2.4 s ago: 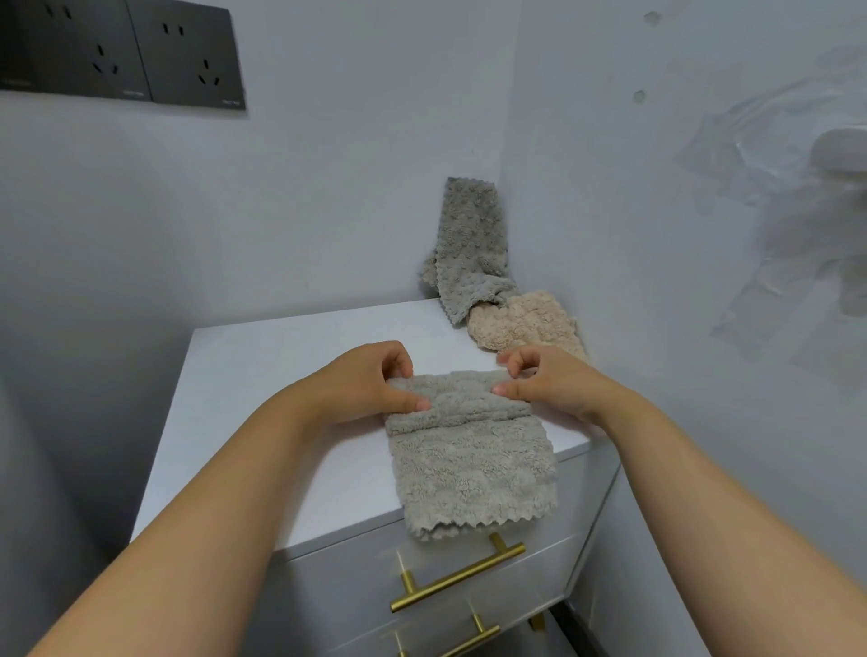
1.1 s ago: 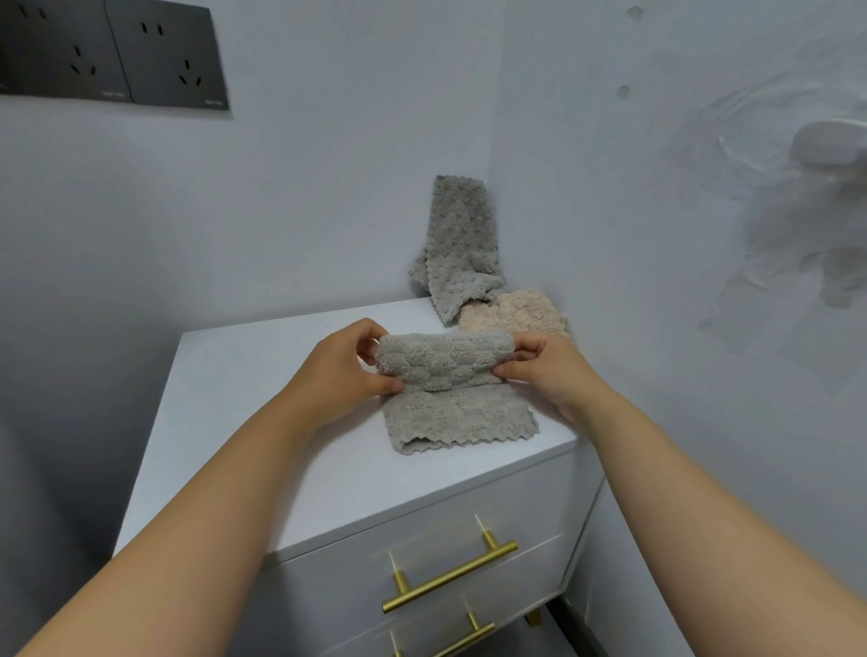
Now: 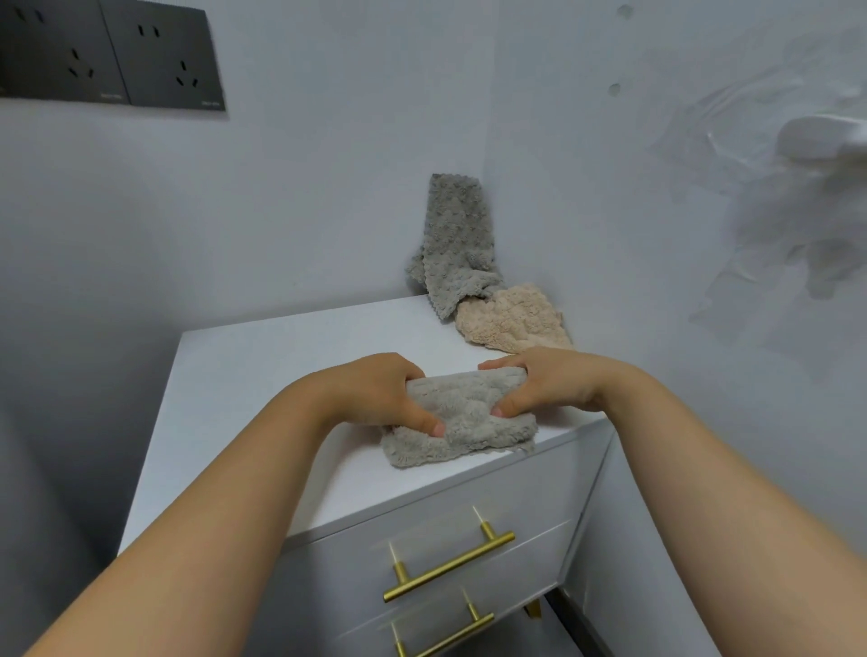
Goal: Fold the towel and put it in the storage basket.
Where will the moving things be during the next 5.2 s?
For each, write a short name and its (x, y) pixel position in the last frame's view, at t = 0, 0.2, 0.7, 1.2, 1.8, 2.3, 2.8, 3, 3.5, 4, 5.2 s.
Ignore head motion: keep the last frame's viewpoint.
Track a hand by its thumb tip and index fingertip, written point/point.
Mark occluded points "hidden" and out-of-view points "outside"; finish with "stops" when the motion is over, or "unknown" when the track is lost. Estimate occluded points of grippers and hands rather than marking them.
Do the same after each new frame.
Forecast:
light gray textured towel: (461, 417) (489, 386) (845, 470) outside outside outside outside outside outside outside hidden
left hand: (448, 432)/(427, 415) (471, 408)/(457, 386) outside/(820, 476) outside outside outside outside outside outside outside (649, 471)/(670, 402)
right hand: (492, 417)/(476, 388) (516, 388)/(508, 370) outside outside outside outside outside outside outside outside (790, 479)/(803, 380)

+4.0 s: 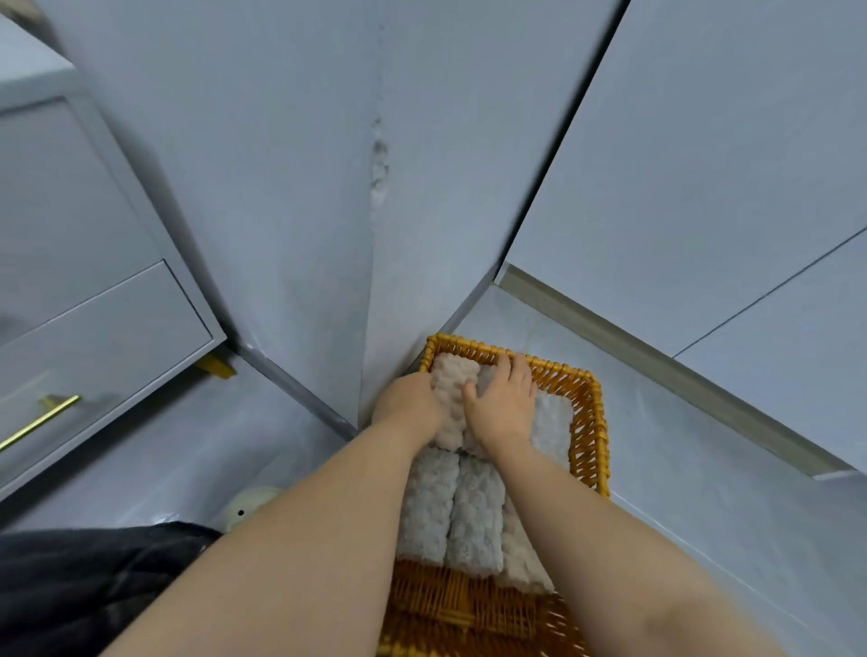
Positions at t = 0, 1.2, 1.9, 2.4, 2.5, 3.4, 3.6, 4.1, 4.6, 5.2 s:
left hand: (433, 395)/(437, 398) outside outside outside outside outside outside unknown
right hand: (472, 377)/(508, 351) outside outside outside outside outside unknown

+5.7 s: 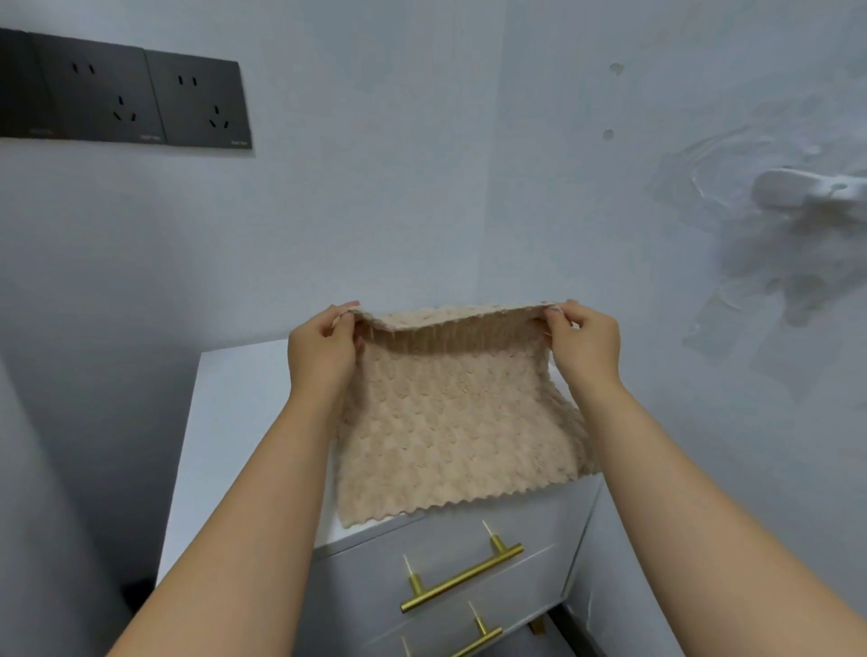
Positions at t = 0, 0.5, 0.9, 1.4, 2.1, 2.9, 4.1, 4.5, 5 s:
beige textured towel: (461, 410) (471, 436) (472, 449) (472, 447) (473, 500) (574, 502) (415, 492) (441, 485) (439, 499)
left hand: (345, 315)/(362, 304) (372, 390)/(386, 400) (361, 412)/(378, 412) (432, 450)/(432, 402) (466, 437)/(447, 445) (530, 386)/(532, 386) (384, 394)/(385, 392) (398, 389)/(379, 405) (365, 411)/(382, 414)
right hand: (550, 312)/(529, 320) (592, 383)/(577, 393) (612, 415)/(596, 421) (606, 452)/(611, 462) (591, 417)/(600, 392) (594, 432)/(600, 414) (453, 380)/(444, 379) (464, 382)/(492, 394) (488, 410)/(469, 407)

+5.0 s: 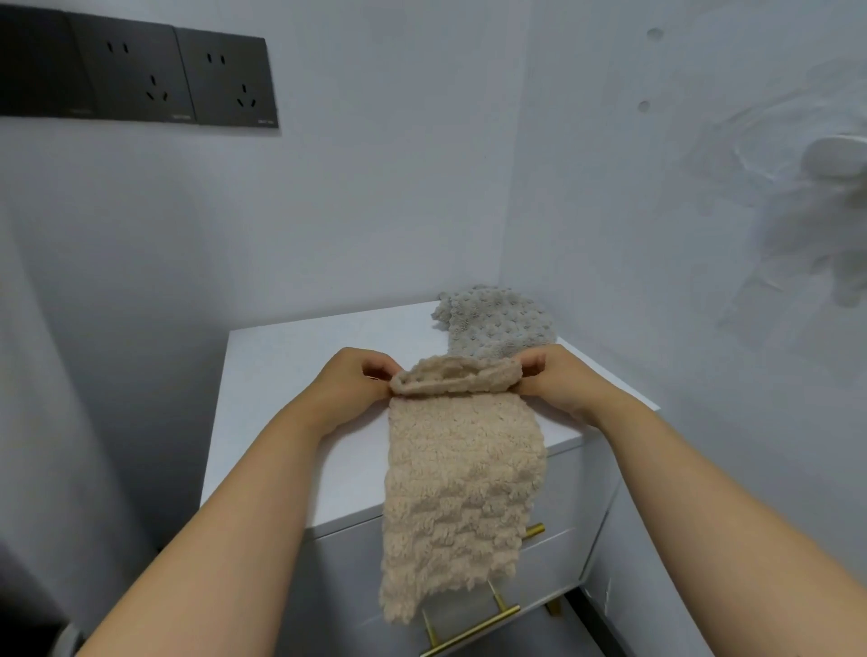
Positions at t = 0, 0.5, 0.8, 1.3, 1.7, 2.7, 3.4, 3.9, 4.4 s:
beige textured towel: (461, 477) (459, 492) (458, 490) (470, 430) (472, 435) (473, 424) (485, 409) (488, 426) (488, 423)
left hand: (389, 389)/(406, 392) (422, 421)/(400, 398) (418, 423)/(399, 414) (414, 372)/(412, 363) (420, 380)/(413, 369) (412, 333)/(417, 333) (407, 359)/(430, 340) (446, 385)/(441, 360) (447, 400)/(441, 389)
right hand: (511, 391)/(492, 388) (486, 413)/(495, 390) (501, 427)/(534, 399) (502, 379)/(509, 370) (506, 386)/(506, 356) (501, 352)/(495, 357) (526, 353)/(505, 347) (486, 362)/(485, 347) (500, 402)/(500, 388)

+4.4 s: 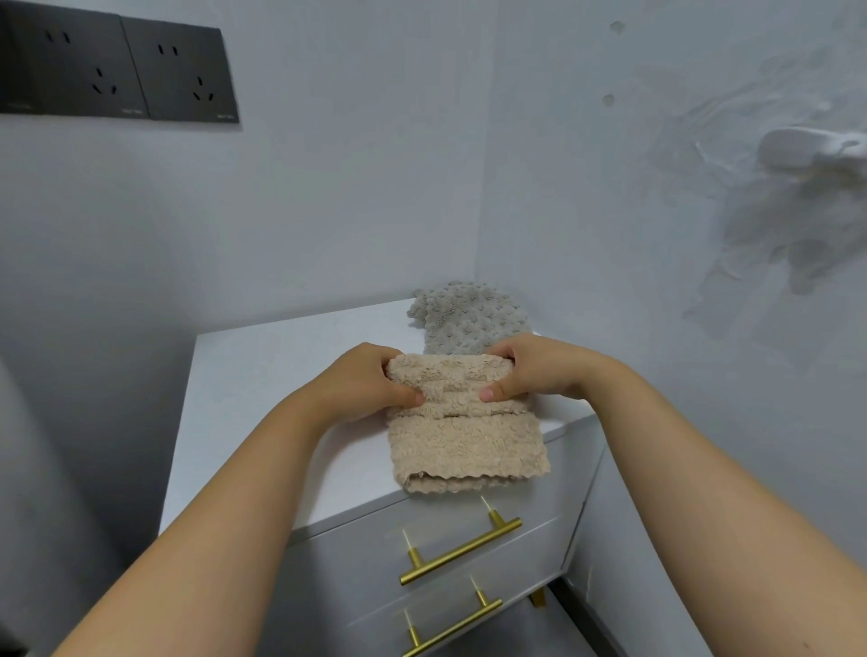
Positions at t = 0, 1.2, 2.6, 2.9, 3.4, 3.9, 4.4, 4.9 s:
beige textured towel: (463, 420) (450, 398) outside outside outside outside outside outside
left hand: (421, 398)/(415, 387) (438, 406)/(412, 377) outside outside outside outside outside outside
right hand: (475, 399)/(475, 384) (469, 412)/(474, 380) outside outside outside outside outside outside

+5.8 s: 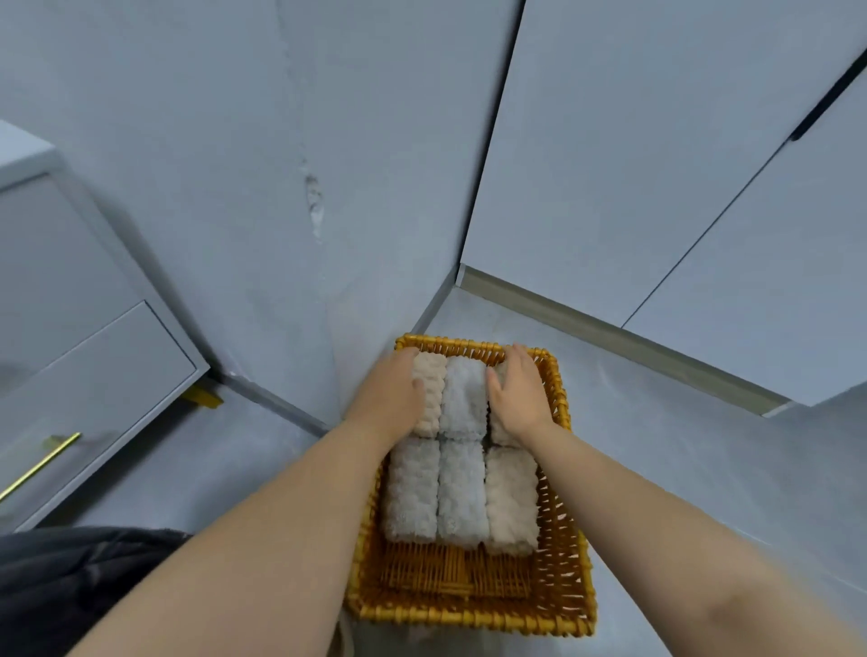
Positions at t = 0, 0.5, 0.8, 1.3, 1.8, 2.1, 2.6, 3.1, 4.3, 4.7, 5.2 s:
beige textured towel: (505, 404) (515, 435) (515, 435) hidden hidden hidden hidden hidden hidden hidden hidden
left hand: (417, 372)/(423, 349) (358, 263)/(364, 197) (161, 155)/(140, 42) outside outside outside outside outside unknown
right hand: (491, 363)/(507, 343) (462, 224)/(484, 169) (295, 142)/(281, 34) outside outside outside outside outside outside outside outside

